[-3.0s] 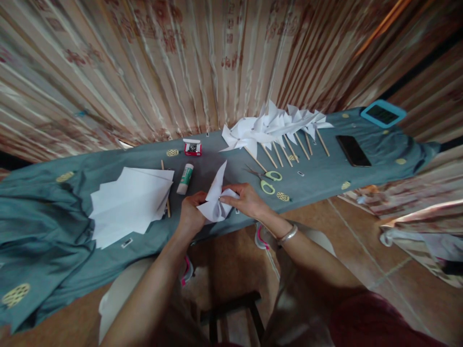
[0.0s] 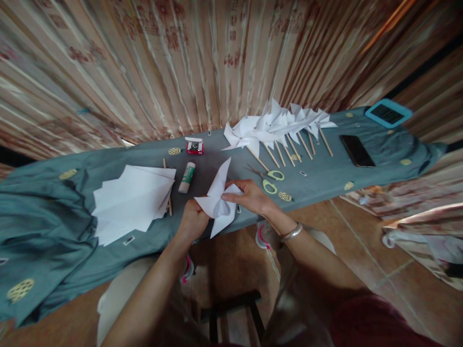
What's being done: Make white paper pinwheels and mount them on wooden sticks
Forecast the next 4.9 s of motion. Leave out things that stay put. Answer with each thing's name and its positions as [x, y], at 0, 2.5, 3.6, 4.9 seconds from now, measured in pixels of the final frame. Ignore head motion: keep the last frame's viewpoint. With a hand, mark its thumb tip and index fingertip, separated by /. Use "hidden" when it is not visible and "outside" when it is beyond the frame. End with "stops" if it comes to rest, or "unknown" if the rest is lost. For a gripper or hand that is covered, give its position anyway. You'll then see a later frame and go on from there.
white paper pinwheel on a wooden stick: [218, 199] [236, 214] [225, 202] [222, 209]
left hand: [214, 204]/[217, 207] [213, 215]/[221, 219] [211, 207]/[226, 204] [213, 208]/[218, 200]

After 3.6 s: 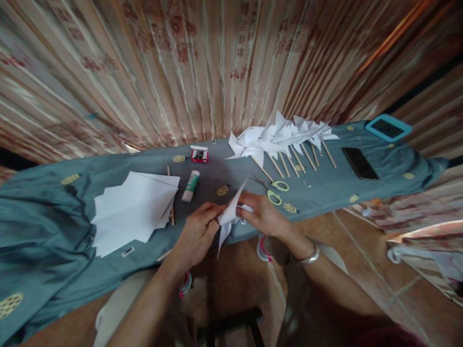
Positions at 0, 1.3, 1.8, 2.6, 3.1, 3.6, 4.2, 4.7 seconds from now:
white paper pinwheel on a wooden stick: [231, 213] [229, 221] [230, 227] [232, 227] [234, 226] stops
left hand: [217, 218]/[232, 214] [219, 219]/[224, 210] [219, 220]/[225, 209] [221, 219]/[226, 211] [219, 219]/[225, 212] [218, 221]/[224, 217] [220, 221]/[227, 214] [217, 228]/[227, 210]
right hand: [233, 209]/[227, 209] [234, 218]/[222, 209] [236, 221]/[223, 205] [233, 219]/[225, 211] [231, 219]/[224, 218] [229, 224]/[225, 223] [231, 220]/[226, 222] [237, 218]/[228, 214]

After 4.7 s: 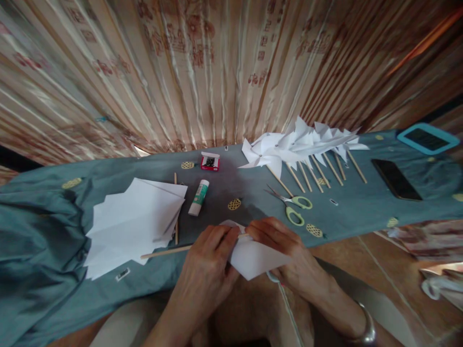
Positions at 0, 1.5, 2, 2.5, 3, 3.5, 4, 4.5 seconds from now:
white paper pinwheel on a wooden stick: [252, 254] [252, 266] [251, 265] [252, 266] [251, 253] [245, 252] [245, 255] [244, 256]
left hand: [229, 254]/[242, 233] [236, 249]/[240, 254] [237, 251]/[240, 254] [237, 251]/[240, 255] [235, 253]/[242, 245] [253, 266]/[244, 243] [231, 247]/[246, 240] [231, 246]/[245, 239]
right hand: [255, 245]/[243, 237] [257, 251]/[242, 237] [254, 252]/[243, 244] [256, 251]/[240, 240] [251, 250]/[247, 251] [252, 248]/[249, 247] [254, 244]/[249, 244] [250, 243]/[247, 244]

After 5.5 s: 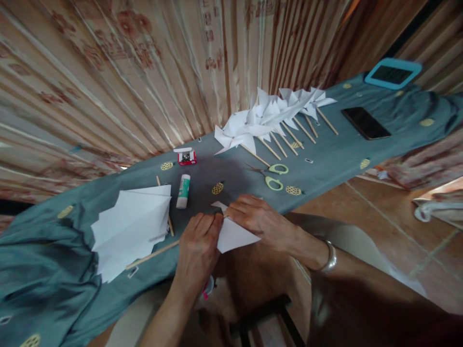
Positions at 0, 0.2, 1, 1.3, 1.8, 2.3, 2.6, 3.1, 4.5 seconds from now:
white paper pinwheel on a wooden stick: [231, 232] [230, 228] [228, 215] [228, 215] [226, 211] [219, 188] [213, 179] [194, 169] [198, 149]
left hand: [212, 227]/[222, 217] [213, 226]/[223, 216] [209, 230]/[212, 214] [205, 226]/[211, 220] [205, 223]/[211, 219] [206, 212]/[212, 213] [208, 212]/[210, 221] [204, 203]/[205, 207] [208, 201]/[206, 195]
right hand: [231, 223]/[231, 224] [232, 220]/[232, 222] [236, 206]/[236, 206] [234, 205]/[231, 203] [232, 208]/[225, 183] [232, 196]/[237, 144] [244, 177]/[251, 134] [249, 167]/[243, 165] [244, 167]/[241, 176]

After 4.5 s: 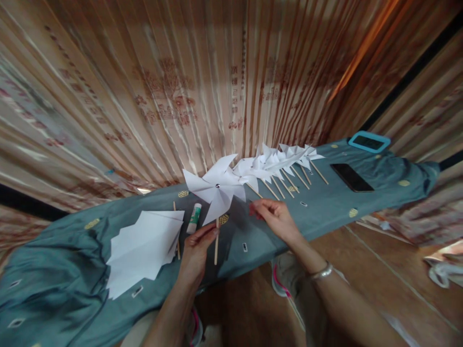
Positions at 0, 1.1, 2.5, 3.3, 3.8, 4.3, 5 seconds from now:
white paper pinwheel on a wooden stick: [217, 187] [226, 189] [228, 190] [227, 190] [233, 192] [220, 189] [213, 183]
left hand: [219, 229]/[217, 224] [226, 231]/[222, 227] [231, 233]/[228, 227] [231, 232]/[228, 229] [234, 237]/[232, 231] [229, 231]/[227, 226] [227, 223]/[225, 219]
right hand: [250, 205]/[247, 212] [262, 195]/[255, 197] [263, 193]/[261, 190] [233, 231]/[238, 245] [263, 200]/[257, 187] [243, 219]/[233, 216] [227, 241]/[226, 243]

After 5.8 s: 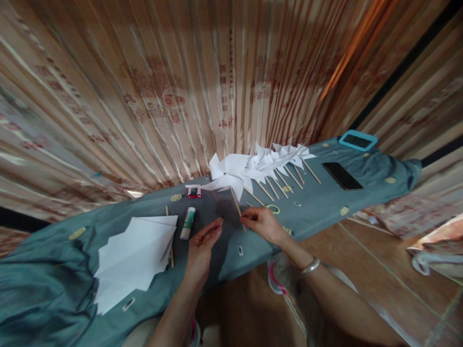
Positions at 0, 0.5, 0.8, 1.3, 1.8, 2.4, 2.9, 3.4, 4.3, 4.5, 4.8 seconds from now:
left hand: [223, 229]/[220, 222] [222, 230]/[220, 223] [221, 232]/[219, 224] [223, 232]/[221, 225] [225, 232]/[223, 225] [227, 236]/[227, 230] [228, 254]/[229, 247] [172, 251]/[178, 244] [157, 276]/[157, 259] [155, 277]/[155, 260] [136, 280]/[148, 257]
right hand: [240, 220]/[239, 222] [240, 218]/[240, 222] [240, 214]/[241, 219] [255, 205]/[258, 208] [259, 204]/[260, 207] [260, 199]/[262, 201] [245, 208]/[243, 208] [209, 233]/[205, 233] [185, 245]/[177, 234] [174, 259]/[166, 246] [154, 288]/[144, 275]

